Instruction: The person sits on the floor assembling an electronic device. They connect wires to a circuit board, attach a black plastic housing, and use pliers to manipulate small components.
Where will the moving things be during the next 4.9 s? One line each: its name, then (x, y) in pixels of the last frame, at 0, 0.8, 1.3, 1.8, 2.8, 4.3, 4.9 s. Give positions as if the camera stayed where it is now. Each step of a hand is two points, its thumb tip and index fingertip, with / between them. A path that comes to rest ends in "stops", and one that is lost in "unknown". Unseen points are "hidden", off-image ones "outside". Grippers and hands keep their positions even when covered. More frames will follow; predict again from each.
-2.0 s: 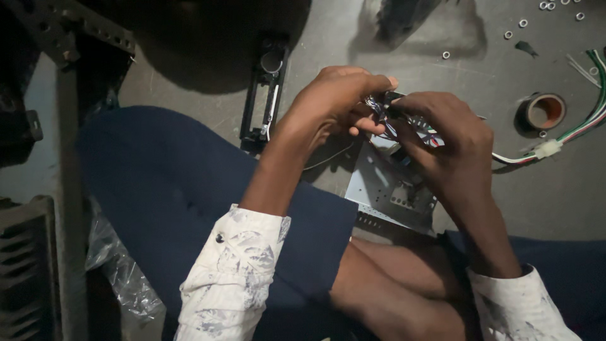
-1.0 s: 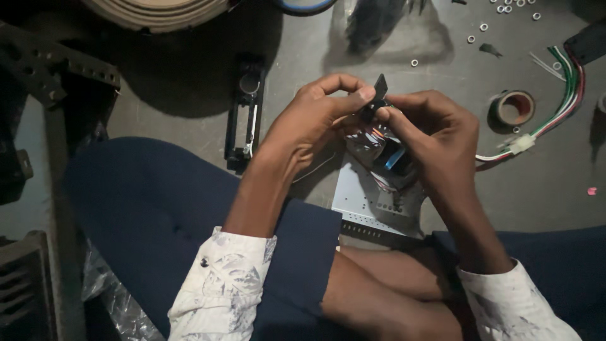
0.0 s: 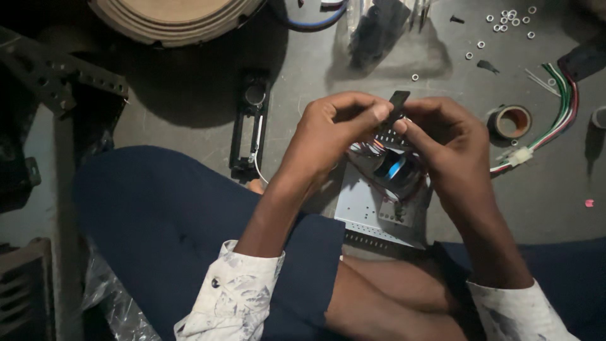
small black plastic plate: (396, 108) (435, 204) (433, 211) (422, 219) (439, 205) (409, 220) (430, 228)
left hand: (383, 112)/(387, 110) (419, 206)/(413, 192) (417, 203)/(424, 203) (405, 204)/(415, 201) (429, 185)/(427, 194) (403, 190)/(406, 189) (423, 206)/(421, 210)
right hand: (400, 127)/(401, 109) (452, 203)/(446, 197) (447, 213)/(454, 198) (440, 218)/(448, 213) (494, 113)/(499, 106) (423, 228)/(426, 196) (441, 233)/(454, 220)

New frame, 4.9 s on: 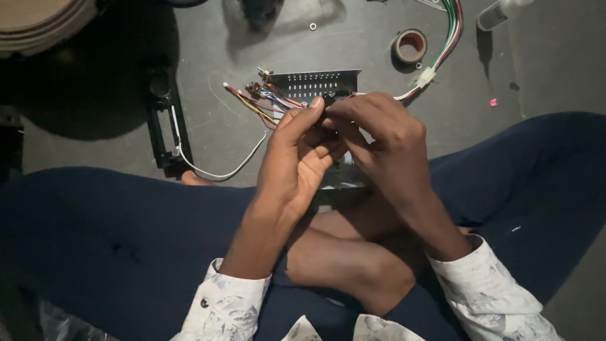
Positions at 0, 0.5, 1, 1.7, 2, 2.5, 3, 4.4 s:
small black plastic plate: (324, 123) (325, 123) (326, 123) (325, 122) (326, 117) (326, 118) (320, 104) (335, 103)
left hand: (312, 106)/(315, 112) (312, 103)/(320, 106) (313, 103)/(316, 109) (317, 102)/(316, 107) (314, 100)/(317, 106) (316, 99)/(314, 107) (307, 96)/(307, 102) (319, 92)/(319, 97)
right hand: (334, 124)/(335, 106) (338, 129)/(332, 108) (335, 126)/(336, 107) (333, 123)/(337, 106) (335, 119)/(341, 104) (333, 116)/(341, 105) (335, 119)/(337, 93) (340, 120)/(346, 98)

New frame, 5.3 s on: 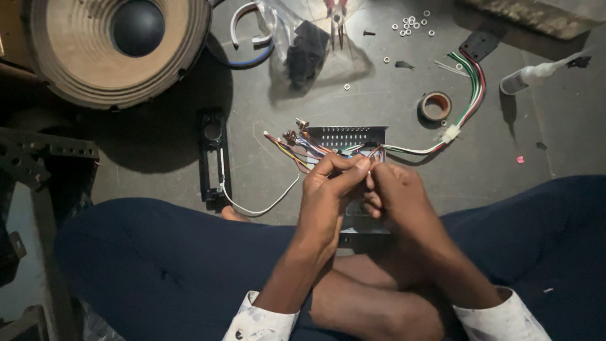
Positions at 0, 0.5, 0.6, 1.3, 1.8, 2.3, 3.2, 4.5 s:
small black plastic plate: (362, 180) (361, 179) (362, 179) (364, 174) (362, 171) (367, 146) (332, 144) (338, 152)
red-handled pliers: (336, 15) (336, 15) (336, 15) (336, 15) (336, 15) (336, 15) (328, 6) (423, 139)
left hand: (362, 165)/(360, 171) (360, 161)/(359, 169) (362, 162)/(358, 170) (362, 162)/(360, 169) (360, 159)/(357, 170) (359, 141)/(358, 149) (314, 128)/(331, 134) (314, 138)/(342, 143)
right hand: (368, 166)/(364, 176) (368, 167)/(364, 184) (369, 165)/(368, 186) (369, 167)/(363, 180) (365, 170)/(365, 185) (403, 88)/(408, 100) (334, 4)/outside (442, 149)/(427, 165)

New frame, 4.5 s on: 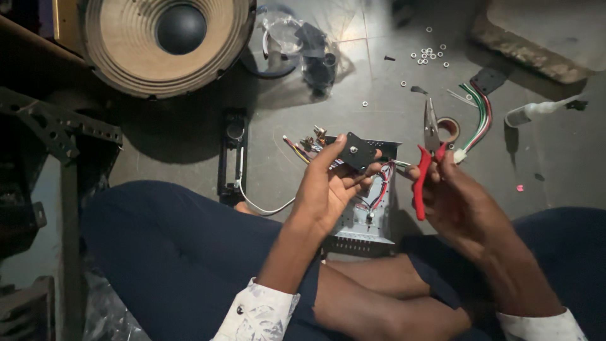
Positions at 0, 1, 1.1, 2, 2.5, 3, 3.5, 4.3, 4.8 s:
small black plastic plate: (357, 152) (355, 174) (355, 175) (346, 176) (337, 172) (333, 170) (330, 154) (335, 132) (343, 120)
red-handled pliers: (429, 154) (401, 148) (398, 152) (380, 166) (373, 174) (366, 175) (411, 96) (388, 104) (388, 104)
metal chassis with wiring: (365, 201) (365, 201) (365, 201) (365, 201) (365, 201) (365, 201) (365, 201) (354, 194) (358, 198)
small metal nut: (353, 149) (356, 167) (356, 169) (340, 171) (332, 169) (329, 164) (325, 150) (330, 126) hidden
left hand: (338, 138)/(361, 146) (349, 145)/(356, 162) (348, 147)/(357, 164) (325, 157)/(340, 157) (317, 158)/(331, 154) (310, 155)/(332, 152) (319, 143)/(321, 146) (320, 124)/(318, 123) (317, 157)/(306, 155)
right hand: (448, 158)/(434, 172) (423, 147)/(414, 150) (421, 149)/(411, 152) (400, 173)/(387, 166) (391, 193)/(379, 178) (380, 197)/(372, 177) (403, 112)/(424, 116) (341, 157)/(345, 146) (354, 152)/(357, 140)

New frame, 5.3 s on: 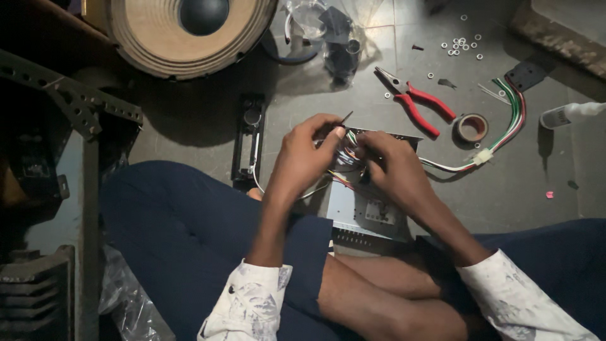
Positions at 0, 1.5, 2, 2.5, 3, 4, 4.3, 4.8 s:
small black plastic plate: (344, 121) (330, 159) (335, 166) (345, 164) (353, 137) (347, 134) (348, 131) (352, 130)
left hand: (341, 131)/(339, 118) (330, 178)/(328, 144) (335, 185)/(331, 154) (352, 180)/(351, 145) (347, 153)/(348, 124) (340, 133)/(347, 126) (342, 132)/(346, 124) (349, 135)/(351, 126)
right hand: (371, 164)/(360, 137) (344, 151)/(346, 136) (349, 157)/(341, 138) (357, 157)/(350, 139) (364, 139)/(363, 116) (366, 137)/(360, 125) (366, 137)/(358, 126) (368, 137)/(362, 122)

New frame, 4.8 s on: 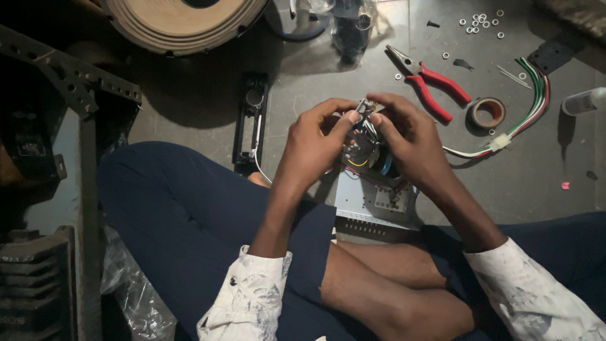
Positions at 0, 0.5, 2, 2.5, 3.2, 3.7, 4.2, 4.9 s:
small black plastic plate: (358, 111) (359, 115) (358, 116) (362, 117) (359, 113) (356, 117) (355, 122) (363, 123)
left hand: (354, 116)/(356, 106) (356, 120)/(356, 114) (364, 123)/(364, 107) (364, 126)/(367, 112) (358, 122)/(364, 116) (358, 120)/(359, 114) (361, 125)/(360, 112) (354, 125)/(357, 122)
right hand: (374, 119)/(369, 102) (372, 120)/(365, 109) (378, 116)/(374, 106) (375, 124)/(384, 107) (390, 129)/(384, 111) (384, 128)/(381, 112) (376, 122)/(389, 87) (379, 132)/(381, 103)

